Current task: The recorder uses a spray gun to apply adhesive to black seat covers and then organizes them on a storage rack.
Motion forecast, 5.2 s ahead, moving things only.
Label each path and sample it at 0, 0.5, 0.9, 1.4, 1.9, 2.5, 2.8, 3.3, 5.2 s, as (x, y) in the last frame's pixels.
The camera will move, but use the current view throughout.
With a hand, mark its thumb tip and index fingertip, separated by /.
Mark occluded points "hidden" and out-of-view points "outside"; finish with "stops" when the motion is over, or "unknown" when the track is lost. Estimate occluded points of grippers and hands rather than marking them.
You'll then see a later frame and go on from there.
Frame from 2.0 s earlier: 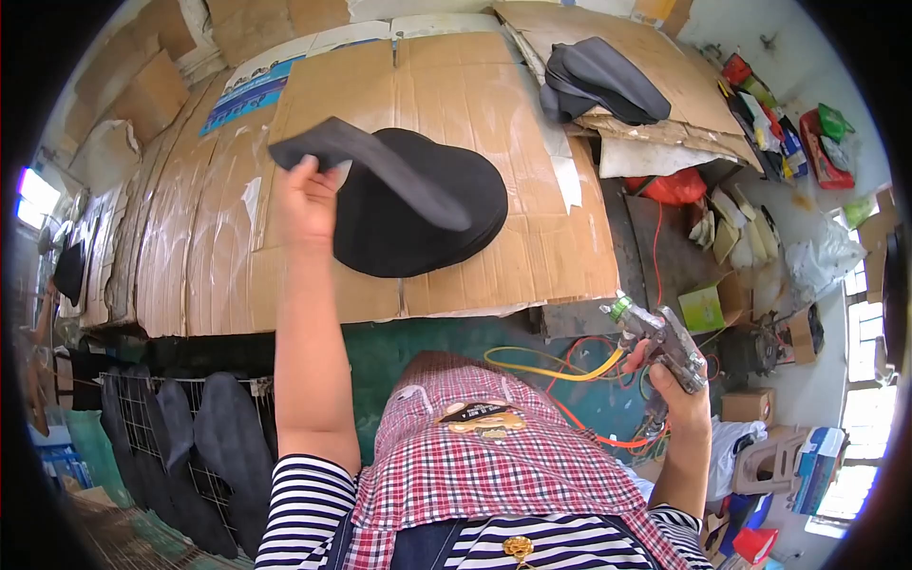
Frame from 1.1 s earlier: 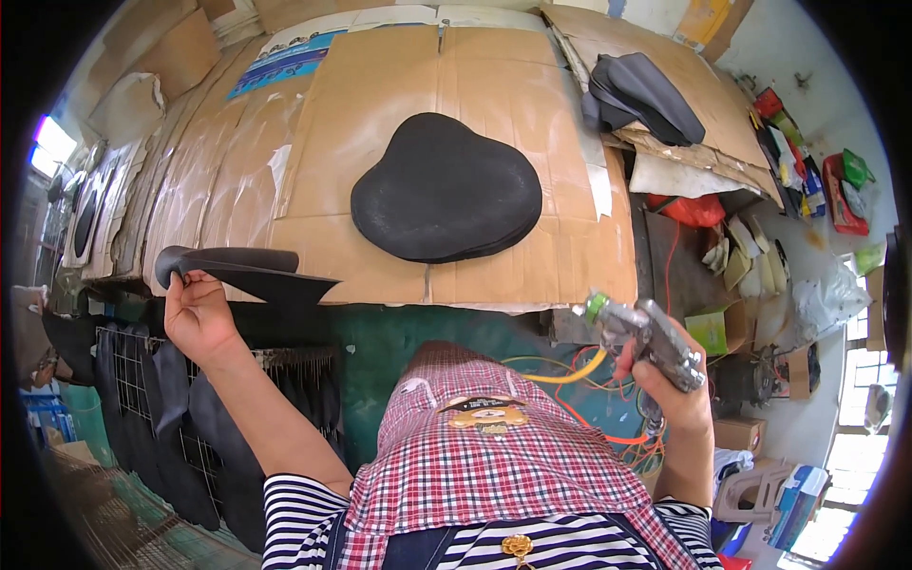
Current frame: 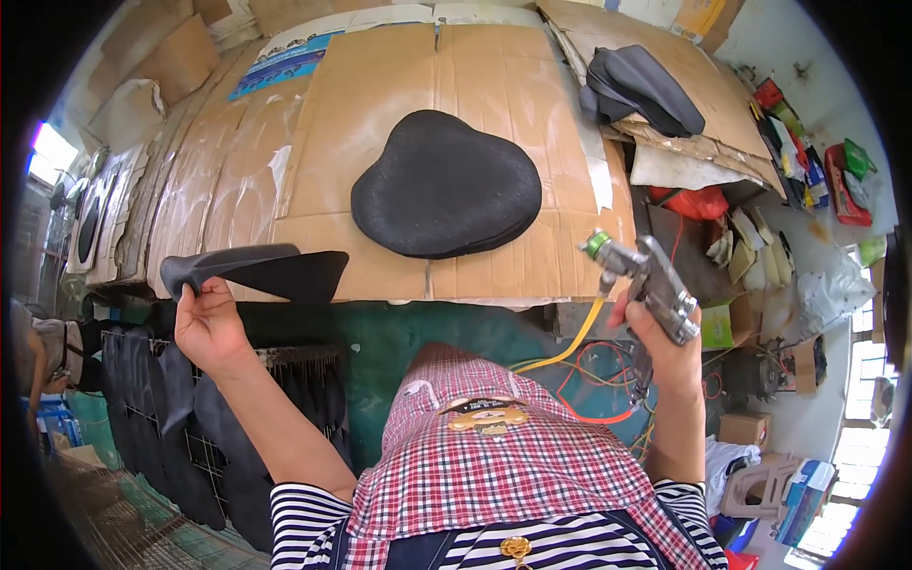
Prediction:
metal spray gun with green nozzle: (648, 281) (699, 330) (677, 337) (684, 339) (673, 382) (679, 353) (550, 341) (471, 361) hidden
black seat cover: (256, 272) (256, 295) (262, 263) (265, 281) (245, 298) (207, 410) (245, 486) (262, 513) (268, 517)
left hand: (183, 288)/(180, 273) (180, 288)/(179, 276) (187, 279)/(182, 262) (193, 277)/(191, 263) (176, 314)/(173, 299) (164, 442)/(159, 431) (232, 534)/(220, 530) (302, 553)/(300, 557) outside
right hand: (628, 310)/(632, 268) (680, 352)/(687, 314) (669, 365)/(670, 311) (663, 377)/(670, 323) (657, 410)/(666, 362) (657, 379)/(654, 366) (539, 375)/(532, 345) (476, 397)/(461, 350) (431, 479)/(403, 468)

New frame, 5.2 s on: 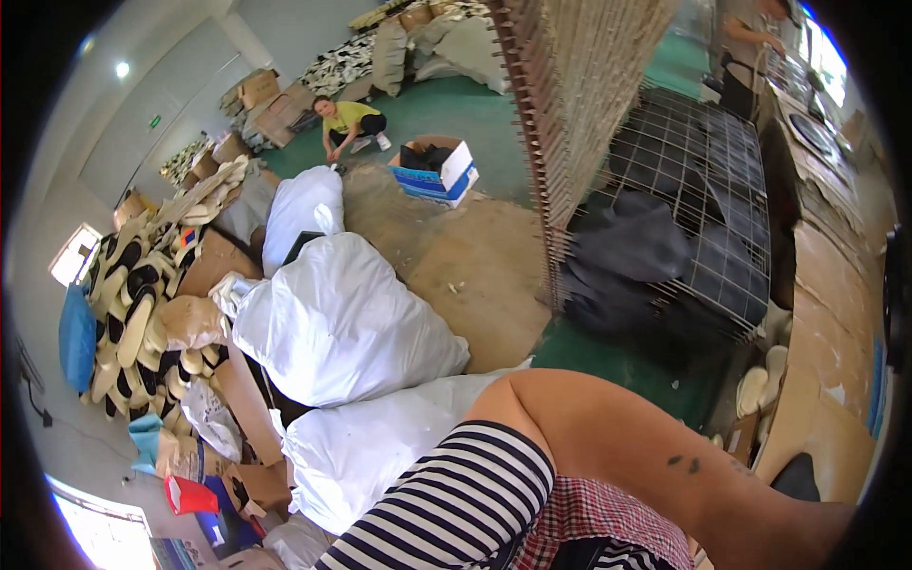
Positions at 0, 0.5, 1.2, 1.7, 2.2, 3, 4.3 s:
metal spray gun with green nozzle: hidden hidden hidden (679, 503) outside outside (761, 522)
black seat cover: (795, 477) (795, 477) (795, 477) (795, 477) (795, 477) (796, 562) (839, 327)
right hand: (658, 459)/(671, 436) (670, 442)/(680, 420) (674, 473)/(688, 452) (663, 510)/(684, 489) outside outside (750, 524)/(766, 513)

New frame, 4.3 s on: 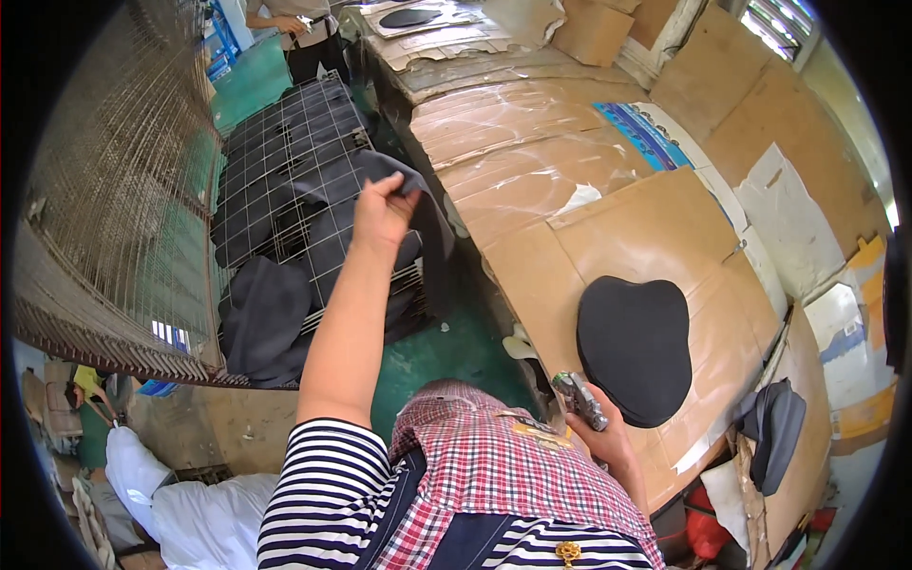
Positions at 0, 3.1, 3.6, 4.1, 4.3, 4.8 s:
metal spray gun with green nozzle: (581, 400) (674, 535) (650, 559) (697, 526) (685, 553) (677, 530)
black seat cover: (416, 221) (363, 248) stops
right hand: (567, 417)/(578, 388) (647, 540)/(680, 515) (627, 569)/(657, 546) (679, 530)/(704, 511) (668, 557)/(690, 541) (654, 542)/(682, 515)

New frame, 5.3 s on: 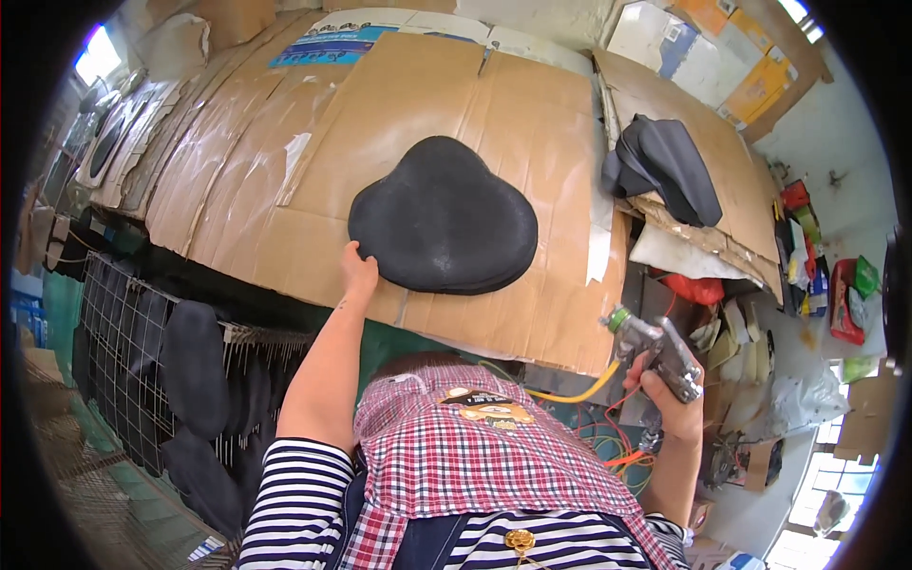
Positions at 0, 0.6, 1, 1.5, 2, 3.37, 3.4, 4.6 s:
metal spray gun with green nozzle: (657, 351) (681, 347) (671, 343) (665, 366) (599, 323) (329, 346) (332, 347) (597, 427)
black seat cover: (443, 218) (455, 212) (458, 213) (457, 213) (378, 199) (109, 441) (114, 434) (142, 412)
left hand: (367, 254)/(356, 242) (364, 250)/(364, 249) (368, 251)/(362, 248) (377, 257)/(369, 244) (355, 189)/(342, 153) (149, 437)/(153, 439) (159, 432)/(165, 435) (289, 292)/(289, 286)
right hand: (644, 377)/(648, 332) (669, 373)/(671, 335) (665, 364)/(664, 325) (659, 393)/(654, 351) (590, 354)/(587, 309) (335, 383)/(324, 335) (337, 385)/(326, 336) (579, 461)/(593, 405)

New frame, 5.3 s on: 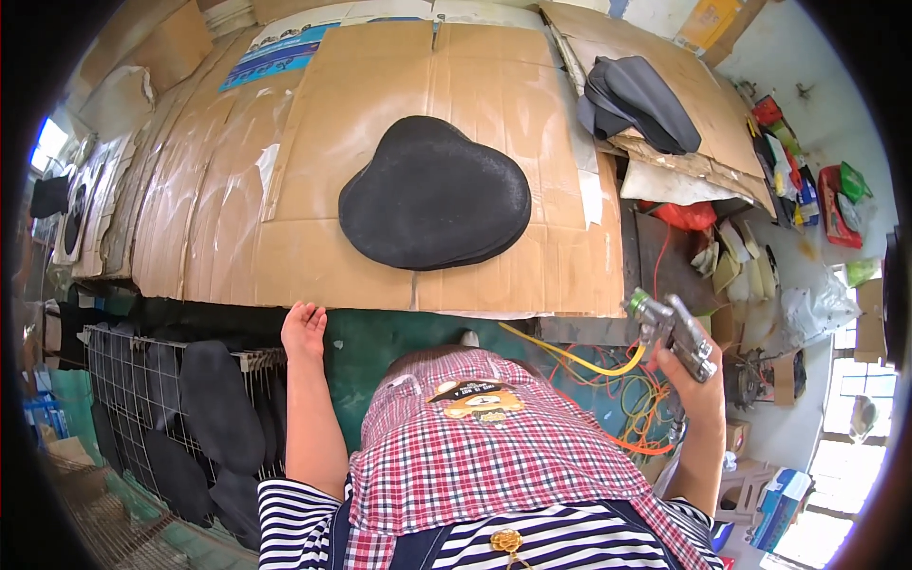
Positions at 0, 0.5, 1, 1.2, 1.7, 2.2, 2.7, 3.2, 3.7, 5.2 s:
metal spray gun with green nozzle: (674, 329) (634, 274) (668, 314) (668, 287) (671, 308) (679, 316) (665, 327) (660, 303) (565, 267) (345, 346)
black seat cover: (433, 195) (433, 195) (433, 195) (433, 195) (439, 191) (437, 192) (436, 191) (432, 189) (333, 226) (150, 410)
left hand: (301, 305)/(300, 300) (327, 299)/(325, 293) (350, 267)/(344, 260) (359, 254)/(344, 244) (361, 247)/(357, 247) (362, 237)/(360, 238) (378, 246)/(369, 235) (381, 237)/(370, 224) (280, 237)/(272, 216) (194, 441)/(200, 449)
right hand: (660, 352)/(667, 310) (616, 303)/(620, 263) (658, 340)/(657, 296) (657, 321)/(656, 270) (664, 335)/(660, 290) (673, 335)/(671, 292) (661, 359)/(655, 312) (650, 329)/(650, 292) (562, 298)/(555, 270) (352, 378)/(339, 336)

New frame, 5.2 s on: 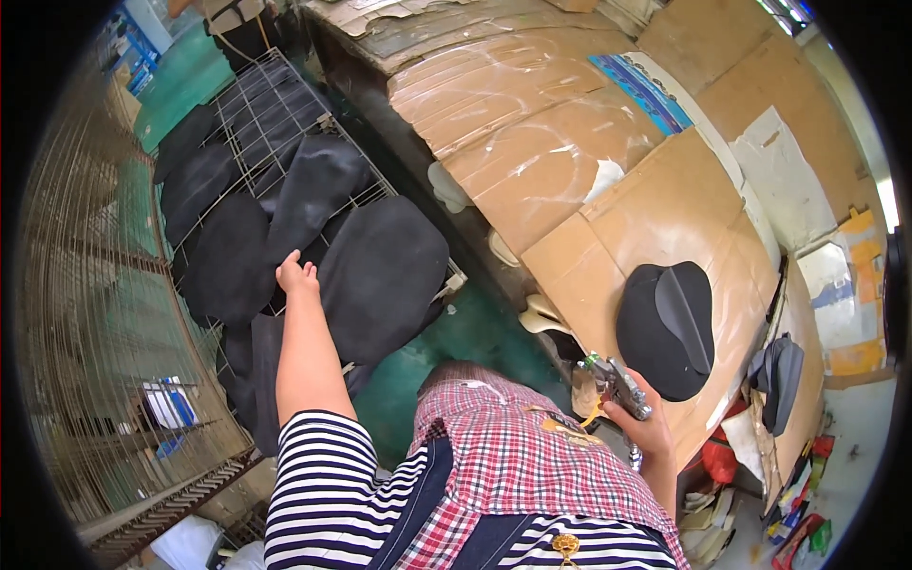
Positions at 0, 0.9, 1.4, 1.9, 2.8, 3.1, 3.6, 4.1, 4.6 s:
metal spray gun with green nozzle: (617, 385) (592, 380) (585, 372) (589, 377) (575, 363) (560, 339) (486, 303) (468, 300) (466, 307)
black seat cover: (314, 192) (325, 190) (302, 167) (309, 100) (331, 186) (332, 184) (333, 195) (339, 197) (327, 199)
left hand: (297, 249)/(288, 257) (280, 240)/(286, 249) (264, 128)/(263, 125) (255, 56)/(257, 51) (312, 240)/(299, 242) (315, 241)/(287, 250) (281, 181)/(275, 186) (296, 172)/(290, 168) (266, 170)/(265, 171)
right hand: (605, 407)/(613, 372) (579, 403)/(587, 367) (572, 397)/(579, 361) (577, 400)/(586, 364) (564, 388)/(570, 351) (554, 362)/(554, 327) (481, 325)/(478, 295) (461, 318)/(460, 290) (459, 327)/(459, 295)

